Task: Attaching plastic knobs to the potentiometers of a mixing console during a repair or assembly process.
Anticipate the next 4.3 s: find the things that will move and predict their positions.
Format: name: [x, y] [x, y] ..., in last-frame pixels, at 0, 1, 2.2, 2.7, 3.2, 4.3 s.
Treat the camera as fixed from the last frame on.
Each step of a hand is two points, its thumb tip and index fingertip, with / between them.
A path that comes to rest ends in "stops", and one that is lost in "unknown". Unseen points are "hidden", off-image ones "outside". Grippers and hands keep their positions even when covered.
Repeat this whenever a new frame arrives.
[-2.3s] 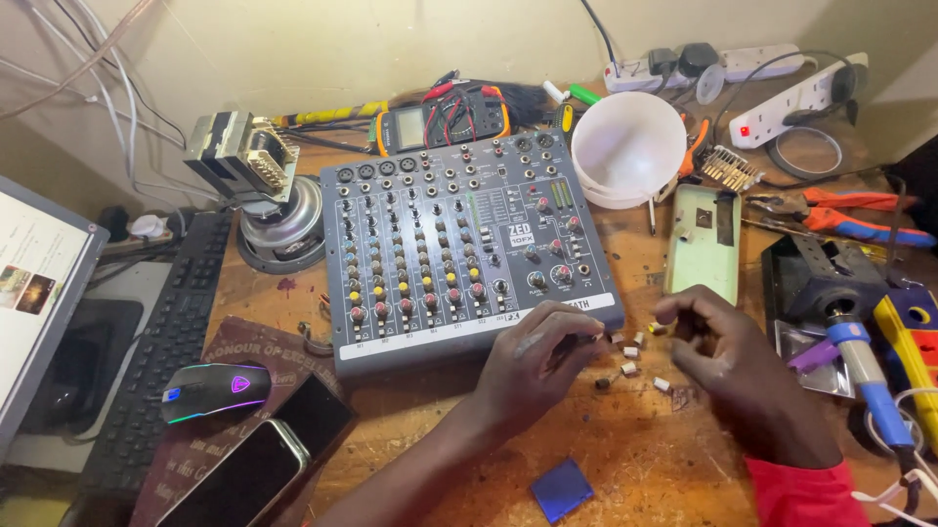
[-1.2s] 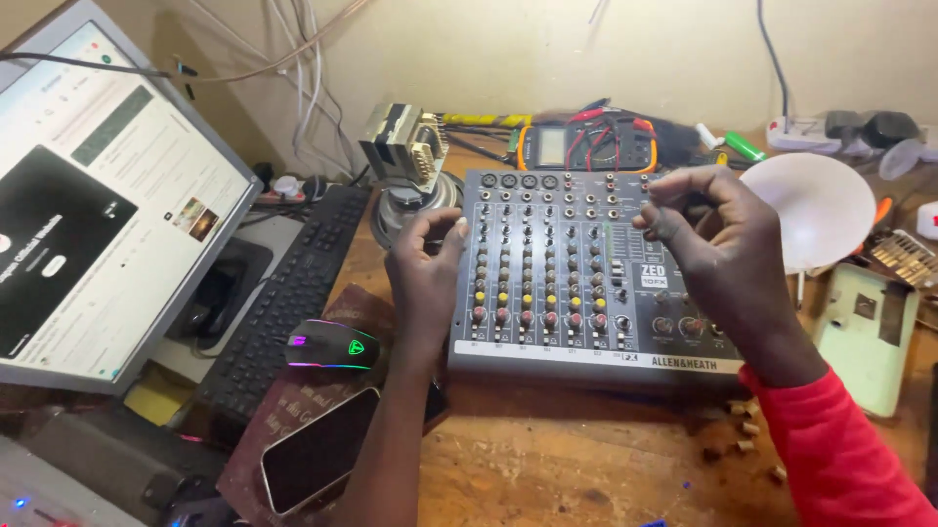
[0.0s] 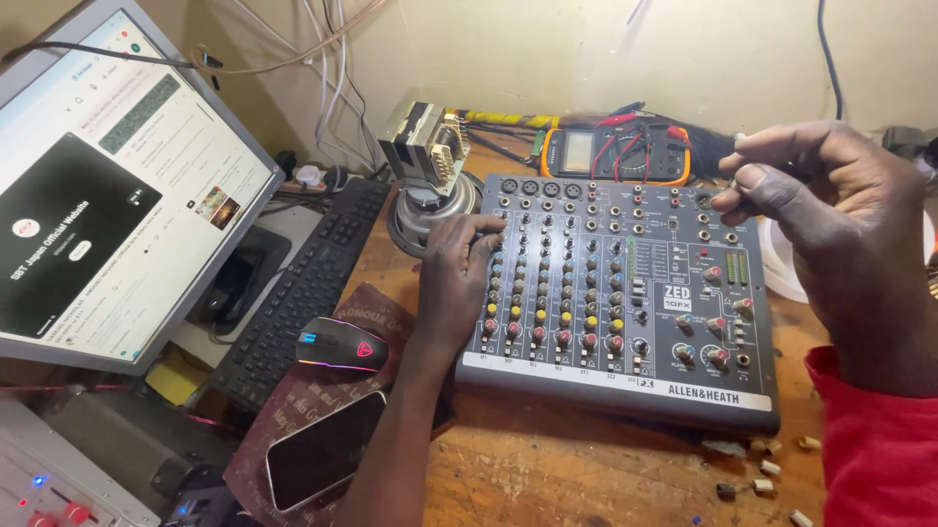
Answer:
small cream and grey knob: [731, 176] [678, 199] [699, 186] [699, 184] [696, 188] [544, 240]
left hand: [493, 238]/[503, 229] [490, 246]/[503, 232] [496, 233]/[502, 231] [503, 234]/[500, 236] [502, 239]/[492, 245] [544, 248]/[542, 222]
right hand: [745, 170]/[741, 156] [689, 201]/[679, 184] [701, 186]/[698, 167] [703, 189]/[696, 169] [696, 193]/[690, 176] [555, 238]/[560, 203]

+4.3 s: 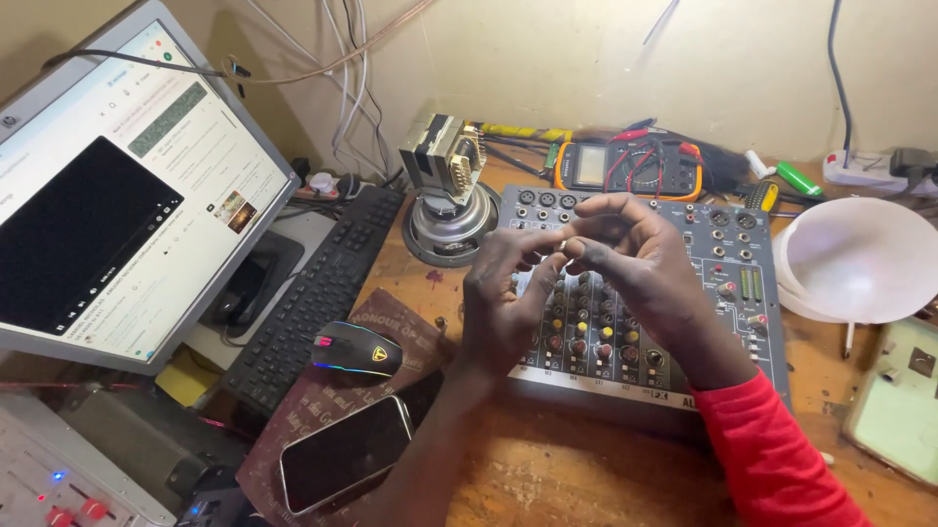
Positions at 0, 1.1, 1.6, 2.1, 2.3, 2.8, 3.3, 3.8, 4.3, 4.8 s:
small cream and grey knob: [564, 247] [537, 249] hidden hidden hidden [575, 247] stops
small knob with yellow cap: hidden hidden hidden [835, 461] [835, 436] [836, 342] hidden hidden hidden hidden
small white plastic knob: [784, 478] [784, 478] [784, 478] [784, 478] [784, 478] [784, 478] hidden hidden hidden [817, 415]
small grey knob with blue cap: [772, 457] [772, 457] [772, 457] [772, 457] [772, 457] [772, 457] hidden hidden hidden [824, 423]
left hand: [563, 256]/[561, 230] [498, 254]/[503, 225] [543, 254]/[513, 229] [552, 254]/[524, 234] [549, 254]/[529, 230] [739, 374]/[762, 339] [790, 501]/[785, 470] [780, 473]/[818, 445] [789, 471]/[804, 449] [817, 438]/[824, 412]
right hand: [572, 246]/[576, 213] [551, 269]/[539, 256] [687, 268]/[656, 254] [827, 462]/[809, 441] [841, 438]/[830, 417] [796, 339]/[808, 316] [844, 426]/[825, 400] [809, 476]/[816, 469] outside [820, 436]/[814, 406]

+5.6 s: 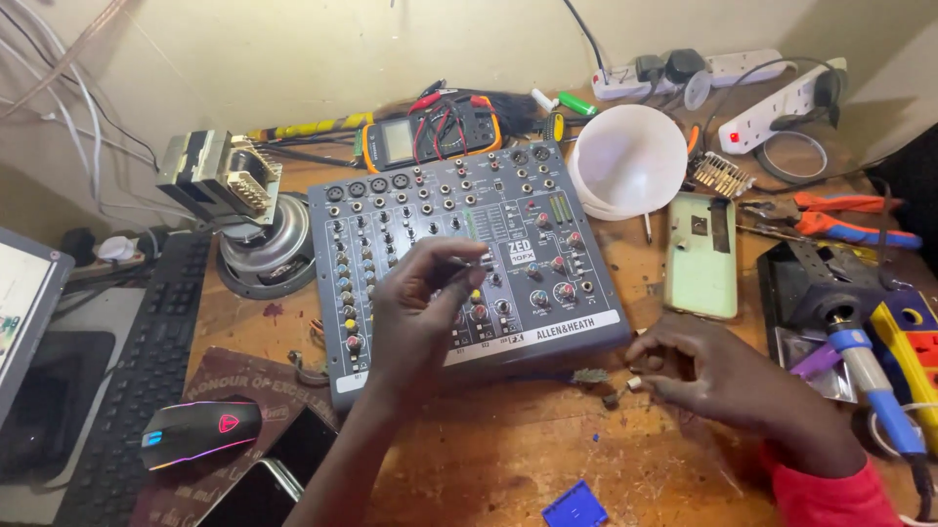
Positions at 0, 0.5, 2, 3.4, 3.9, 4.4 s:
small white plastic knob: [482, 263] [337, 233] [378, 241] [377, 247] [374, 248] [368, 243]
small grey knob with blue cap: hidden hidden [439, 173] [391, 245] [381, 250] [381, 250]
left hand: [483, 270]/[484, 256] [343, 233]/[336, 216] [383, 247]/[380, 242] [378, 246]/[383, 239] [378, 250]/[379, 242] [368, 245]/[376, 231]
right hand: [639, 386]/[630, 363] [636, 380]/[630, 370] [465, 172]/[447, 170] [420, 243]/[402, 243] stops

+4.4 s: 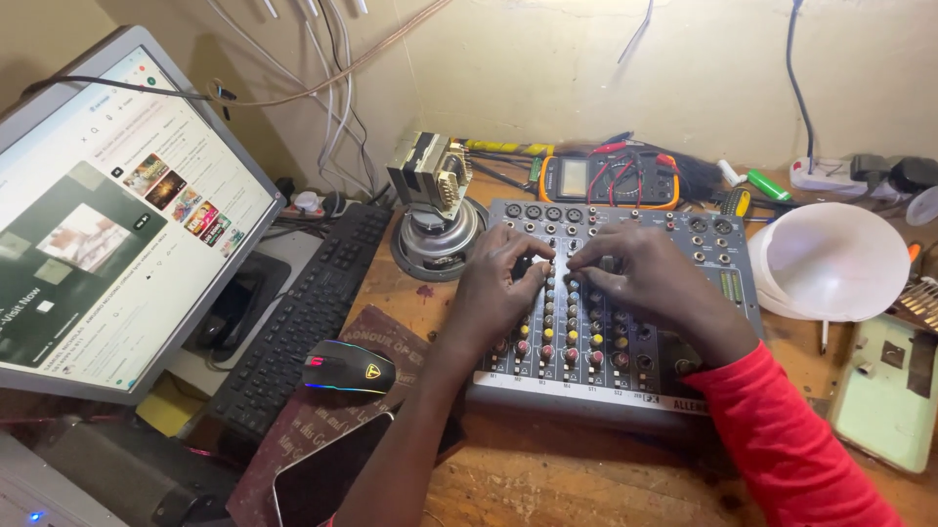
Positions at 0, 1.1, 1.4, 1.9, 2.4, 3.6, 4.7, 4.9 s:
small white plastic knob: [548, 265] [578, 269] [576, 268] [572, 265] [567, 262] [567, 262] hidden hidden
small grey knob with blue cap: [570, 275] [616, 280] [616, 280] [616, 280] [616, 280] [616, 280] hidden hidden
small white plastic knob: hidden hidden [694, 242] [675, 255] hidden hidden [639, 262] [660, 252]
left hand: [543, 266]/[553, 256] [579, 271]/[568, 267] [584, 271]/[563, 281] [657, 266]/[676, 240] [642, 298]/[643, 284] [749, 407]/[752, 363] [601, 267]/[609, 239] [600, 264]/[608, 237]
right hand: [581, 276]/[569, 271] [690, 256]/[649, 213] [699, 249]/[689, 204] [692, 251]/[685, 217] [777, 284]/[740, 244] [783, 395]/[778, 378] [638, 260]/[631, 244] [666, 255]/[660, 238]

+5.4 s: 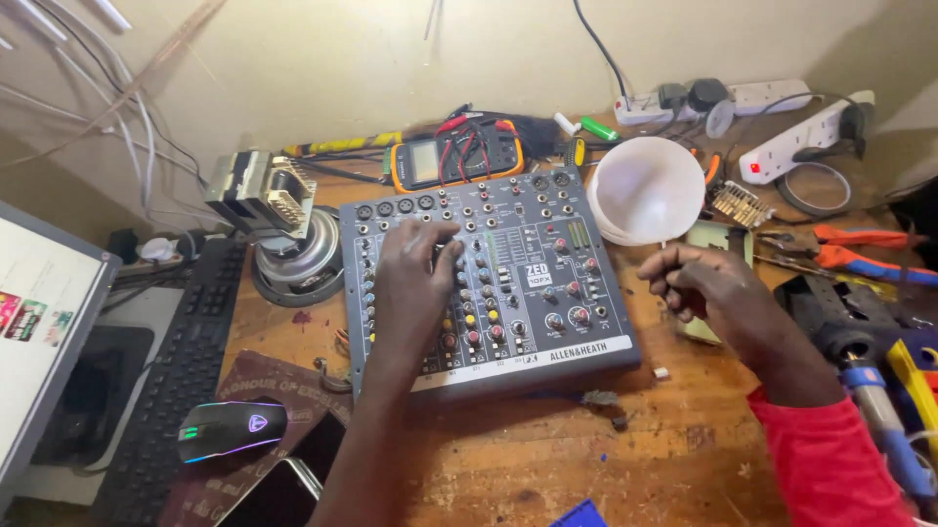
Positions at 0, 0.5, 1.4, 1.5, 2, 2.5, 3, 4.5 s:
small white plastic knob: [596, 284] [692, 351] hidden hidden hidden hidden hidden hidden
small white plastic knob: [661, 373] [661, 373] [661, 373] [659, 379] [709, 332] hidden hidden [533, 251]
left hand: [458, 244]/[459, 230] [448, 237]/[456, 229] [444, 254]/[461, 238] [440, 253]/[460, 243] [574, 288]/[587, 276] [698, 271]/[694, 272] [701, 273]/[692, 267] [505, 271]/[500, 261]
right hand: [675, 274]/[649, 280] [702, 351]/[667, 308] [678, 362]/[654, 342] [654, 387]/[644, 376] [712, 324]/[690, 317] [718, 292]/[713, 276] [712, 290]/[715, 282] [541, 253]/[516, 253]

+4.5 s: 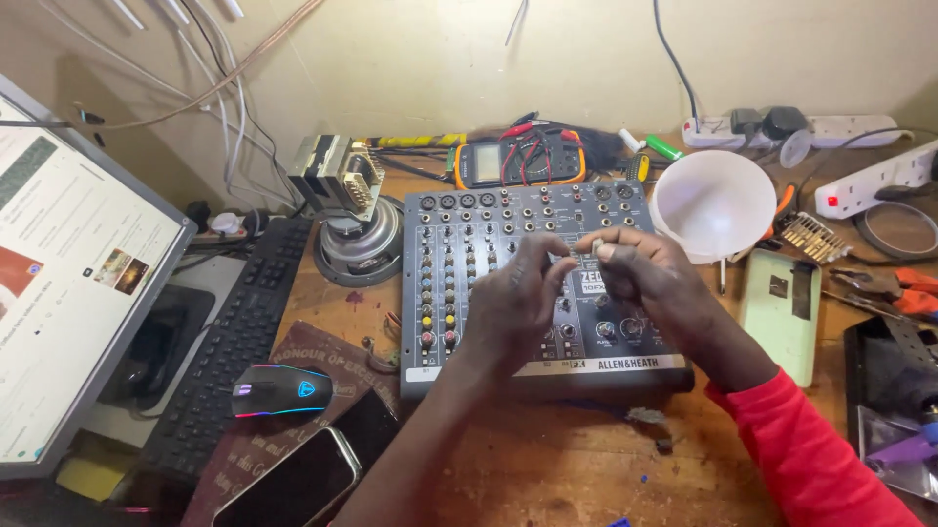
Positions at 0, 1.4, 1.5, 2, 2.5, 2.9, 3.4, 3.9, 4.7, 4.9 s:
small white plastic knob: [598, 246] [556, 216] [543, 224] [532, 246] [536, 237] [535, 241] [530, 234] [529, 241] hidden hidden
left hand: [567, 263]/[562, 254] [504, 242]/[509, 234] [509, 245]/[511, 239] [505, 244]/[512, 238] [498, 242]/[510, 234] [494, 244]/[509, 236] [493, 244]/[510, 237] [494, 242]/[509, 235] [442, 224]/[437, 215] [463, 233]/[451, 215]
right hand: [604, 250]/[577, 249] [562, 216]/[543, 214] [549, 222]/[533, 217] [539, 240]/[536, 234] [541, 228]/[536, 226] [539, 228]/[531, 230] [536, 228]/[533, 231] [537, 237]/[535, 243] [562, 217]/[528, 188] [563, 215]/[525, 191]

